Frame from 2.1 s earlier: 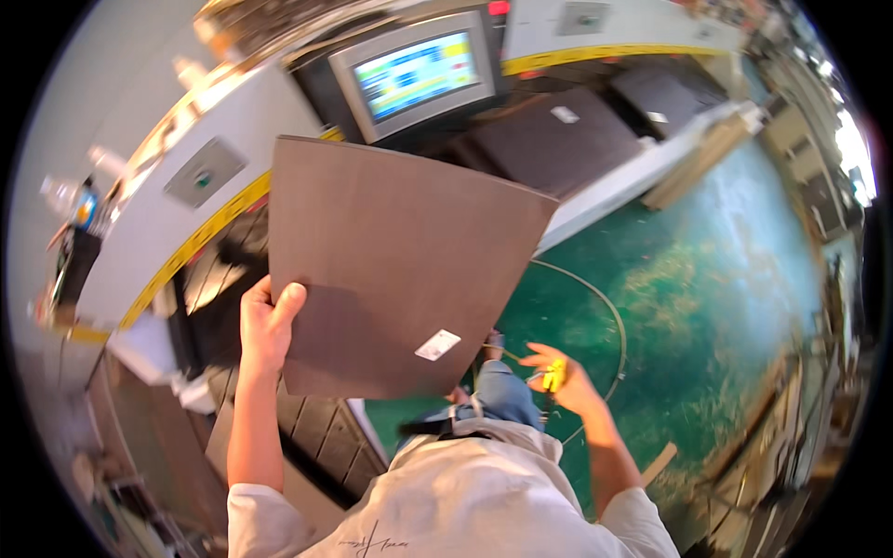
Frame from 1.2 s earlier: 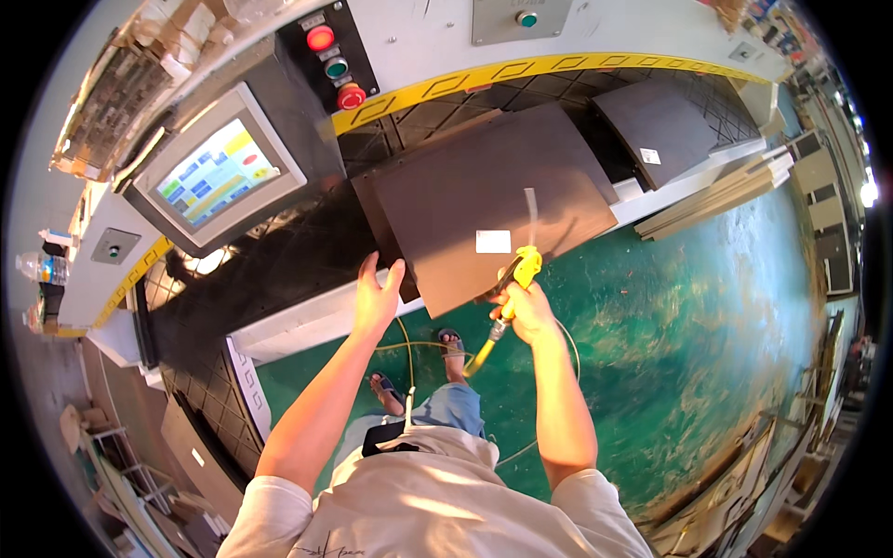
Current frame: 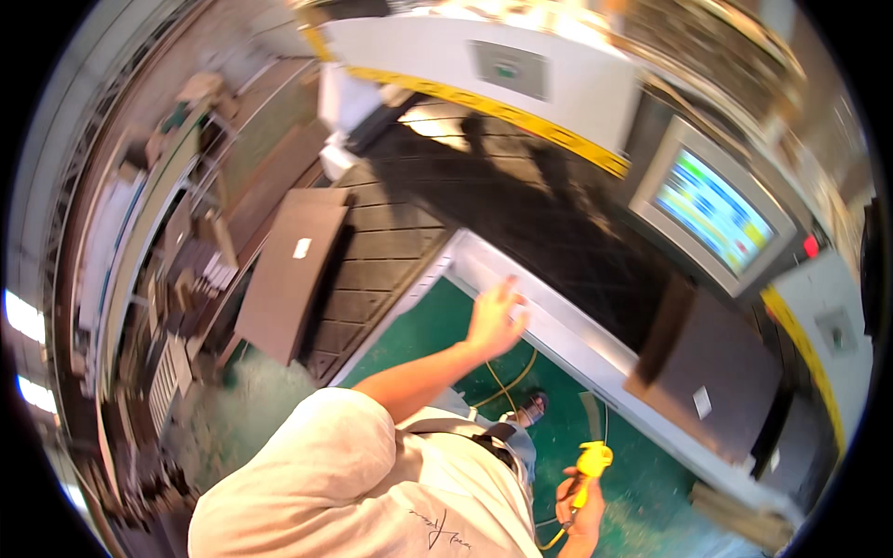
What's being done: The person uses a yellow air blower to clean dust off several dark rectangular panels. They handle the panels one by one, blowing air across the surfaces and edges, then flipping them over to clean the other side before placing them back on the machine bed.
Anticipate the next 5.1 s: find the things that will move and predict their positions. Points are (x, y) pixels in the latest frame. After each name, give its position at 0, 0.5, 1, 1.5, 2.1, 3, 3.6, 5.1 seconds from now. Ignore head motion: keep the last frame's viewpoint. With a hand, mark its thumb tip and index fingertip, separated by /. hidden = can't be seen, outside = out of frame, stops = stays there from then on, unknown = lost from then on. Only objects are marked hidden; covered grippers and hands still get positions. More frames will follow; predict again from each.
yellow air blow gun: (590, 466) (442, 324) (392, 282) (457, 304) (481, 242) (500, 300) (561, 340) (524, 235)
dark brown rectangular panel: (290, 275) (310, 274) (332, 250) (421, 241) (450, 235) (423, 237) (427, 230) (381, 172)
left hand: (515, 316)/(512, 304) (288, 273)/(273, 271) (337, 253)/(323, 243) (433, 233)/(428, 209) (445, 224)/(435, 203) (385, 244)/(379, 226) (414, 330)/(431, 285) (353, 195)/(344, 185)
right hand: (589, 482)/(565, 474) (431, 347)/(427, 356) (376, 310)/(377, 293) (435, 325)/(439, 312) (494, 253)/(507, 244) (470, 327)/(483, 315) (539, 361)/(551, 357) (511, 256)/(528, 254)

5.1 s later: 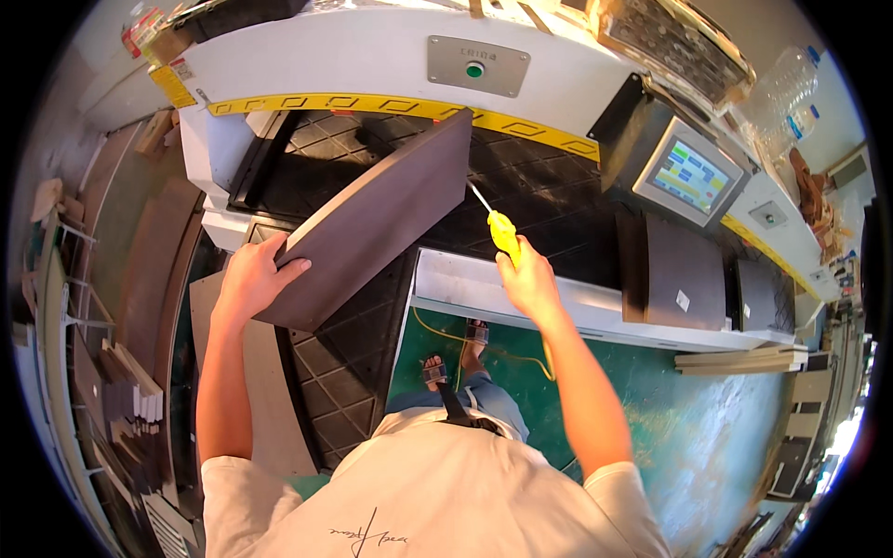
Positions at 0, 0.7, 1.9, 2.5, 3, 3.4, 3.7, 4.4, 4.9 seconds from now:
yellow air blow gun: (504, 236) (451, 307) (394, 356) (439, 340) (531, 188) (522, 182) (474, 316) (594, 395) (507, 283)
dark brown rectangular panel: (374, 226) (370, 224) (366, 223) (371, 220) (374, 220) (372, 219) (373, 219) (435, 263) (437, 248)
left hand: (307, 262)/(284, 252) (304, 259)/(283, 253) (291, 247)/(290, 231) (289, 241)/(290, 223) (288, 245)/(284, 226) (288, 249)/(285, 229) (293, 253)/(288, 230) (420, 340)/(447, 304) (457, 354)/(472, 318)
right hand: (502, 262)/(512, 253) (463, 326)/(465, 321) (406, 376)/(405, 355) (450, 354)/(454, 338) (520, 214)/(523, 219) (515, 208)/(519, 213) (489, 338)/(485, 328) (582, 413)/(576, 406) (485, 306)/(484, 297)

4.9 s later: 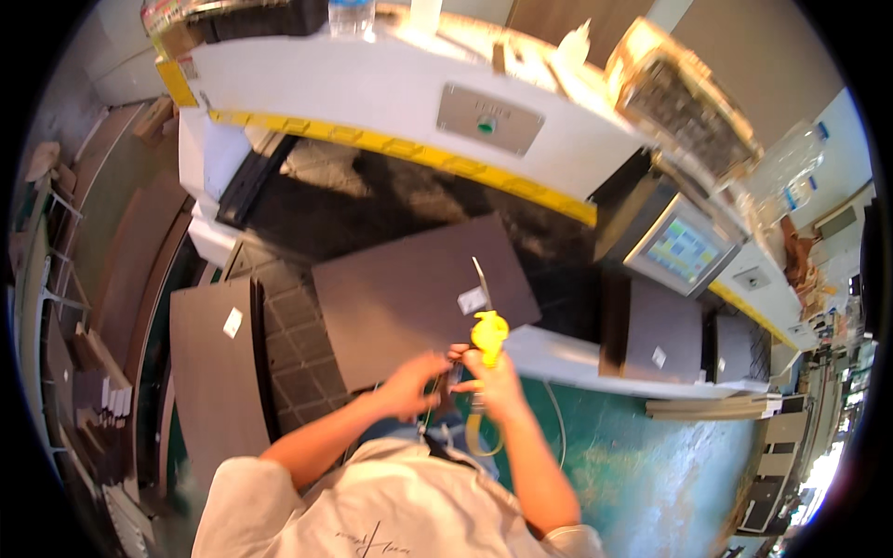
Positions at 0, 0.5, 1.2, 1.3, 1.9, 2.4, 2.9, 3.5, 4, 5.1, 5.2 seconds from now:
yellow air blow gun: (488, 336) (248, 356) (327, 350) (329, 348) (323, 358) (326, 351) (303, 355) (321, 359) (323, 357) (309, 361) (308, 361)
small metal scraper blade: (555, 78) (555, 78) (370, 271) (361, 283) (444, 246) (503, 222) hidden hidden hidden hidden hidden
left hand: (433, 397)/(450, 364) (282, 356)/(291, 358) (350, 370)/(326, 344) (352, 369)/(329, 346) (345, 376)/(327, 370) (345, 371)/(327, 366) (327, 369)/(314, 361) (352, 382)/(320, 357) (353, 378)/(323, 357) (331, 379)/(315, 361) (331, 379)/(316, 362)
right hand: (466, 358)/(464, 347) (562, 113)/(571, 88) (379, 272)/(377, 278) (365, 279)/(364, 284) (447, 254)/(448, 252) (500, 231)/(504, 231) (360, 339)/(360, 337) (356, 284)/(355, 282) (371, 303)/(373, 301) (368, 354)/(365, 350) (378, 399)/(378, 396)

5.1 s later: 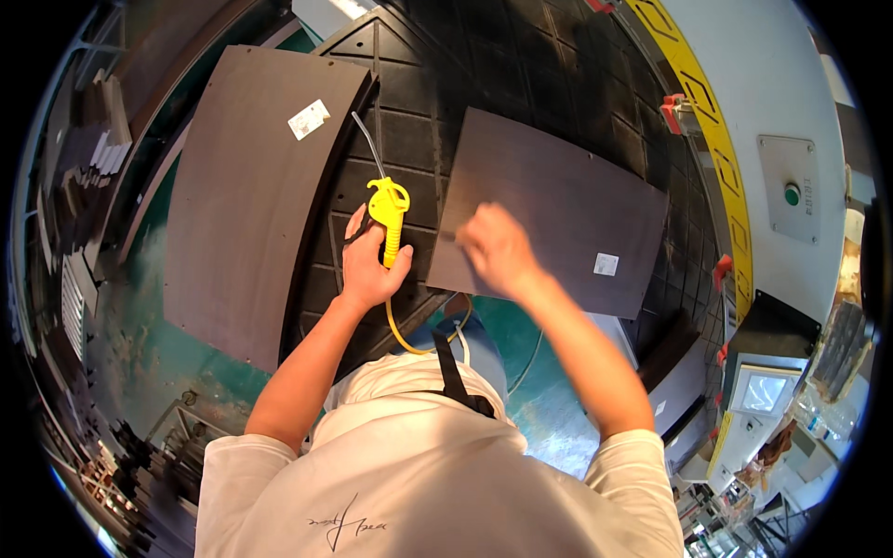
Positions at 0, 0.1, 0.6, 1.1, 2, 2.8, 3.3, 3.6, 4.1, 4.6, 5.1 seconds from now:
yellow air blow gun: (388, 212) (387, 211) (393, 204) (388, 207) (404, 191) (598, 360) (544, 419) (558, 434) (574, 394) (532, 354) (533, 185)
dark brown rectangular panel: (551, 216) (551, 216) (555, 227) (550, 223) (560, 220) (558, 219) (552, 217) (579, 253) (525, 191) (505, 200) (505, 195)
small metal scraper blade: hidden hidden hidden (610, 298) (850, 287) hidden hidden hidden hidden hidden hidden
left hand: (406, 251)/(397, 215) (407, 251)/(398, 218) (416, 251)/(395, 214) (411, 252)/(391, 213) (435, 231)/(410, 222) (483, 288)/(482, 259) (496, 275)/(544, 255) (530, 290)/(574, 266) (521, 137)/(515, 119) (486, 138)/(488, 111) (398, 225)/(381, 189)
right hand: (468, 243)/(470, 240) (447, 301)/(451, 299) (525, 282)/(528, 283) (616, 301)/(618, 301) (829, 314)/(837, 307) (571, 369)/(565, 365) (544, 433)/(542, 413) (564, 455)/(548, 432) (558, 414)/(553, 404) (527, 387)/(529, 361) (536, 226)/(541, 193)

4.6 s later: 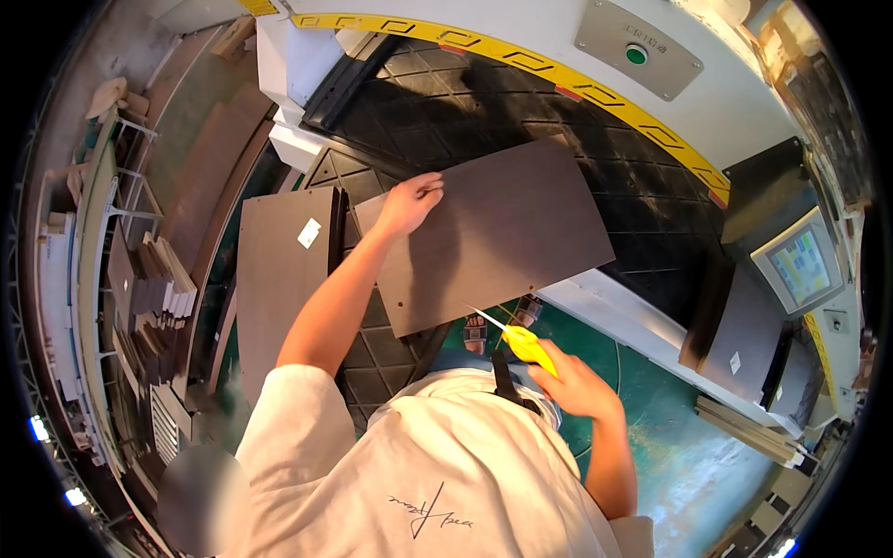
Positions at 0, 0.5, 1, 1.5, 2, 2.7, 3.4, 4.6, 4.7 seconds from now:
yellow air blow gun: (527, 347) (478, 213) (637, 265) (592, 240) (554, 192) (595, 259) (643, 165) (577, 408) (578, 397)
dark brown rectangular panel: (486, 237) (477, 232) (531, 214) (483, 188) (476, 181) (476, 137) (477, 139) (479, 133) (469, 134)
left hand: (433, 197)/(429, 176) (400, 286)/(377, 265) (446, 195)/(427, 169) (468, 283)/(455, 247) (466, 296)/(440, 235) (477, 221)/(450, 170) (474, 222)/(449, 170) (462, 212)/(438, 174) (461, 212)/(438, 176)
right hand: (530, 378)/(530, 356) (492, 242)/(491, 215) (607, 287)/(614, 263) (577, 242)/(570, 244) (530, 206)/(530, 204) (592, 309)/(570, 273) (583, 228)/(614, 170) (555, 429)/(549, 413) (553, 428)/(546, 412)

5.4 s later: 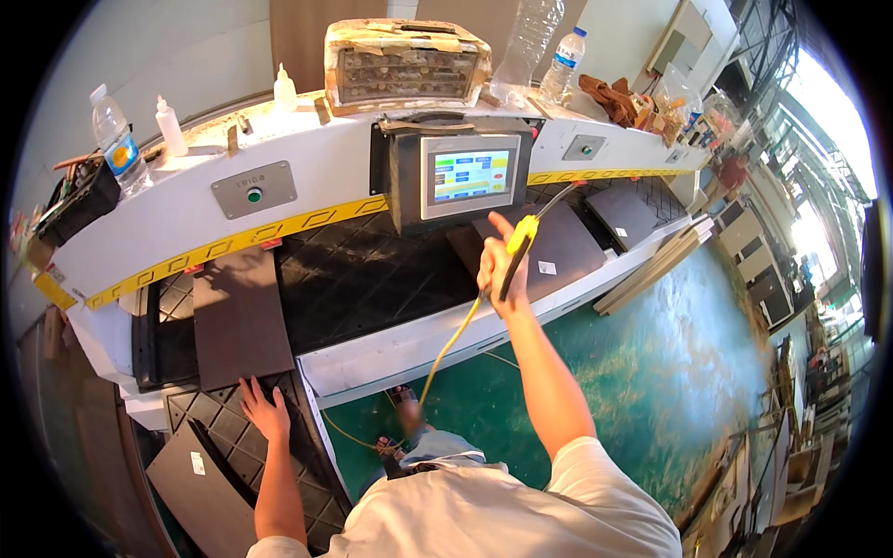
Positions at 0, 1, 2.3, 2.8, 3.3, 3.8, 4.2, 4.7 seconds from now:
yellow air blow gun: (520, 240) (447, 405) (427, 398) (445, 401) (489, 360) (445, 417) (434, 395) (467, 399)
left hand: (270, 390)/(248, 377) (269, 391)/(251, 380) (278, 391)/(254, 379) (279, 390)/(255, 378) (280, 389)/(256, 377) (280, 389)/(256, 377) (281, 388)/(257, 376) (289, 376)/(265, 364)
right hand: (484, 246)/(484, 223) (447, 423)/(454, 426) (443, 407)/(423, 414) (468, 397)/(453, 421) (500, 374)/(484, 397) (464, 411)/(448, 425) (453, 406)/(442, 428) (488, 393)/(478, 417)

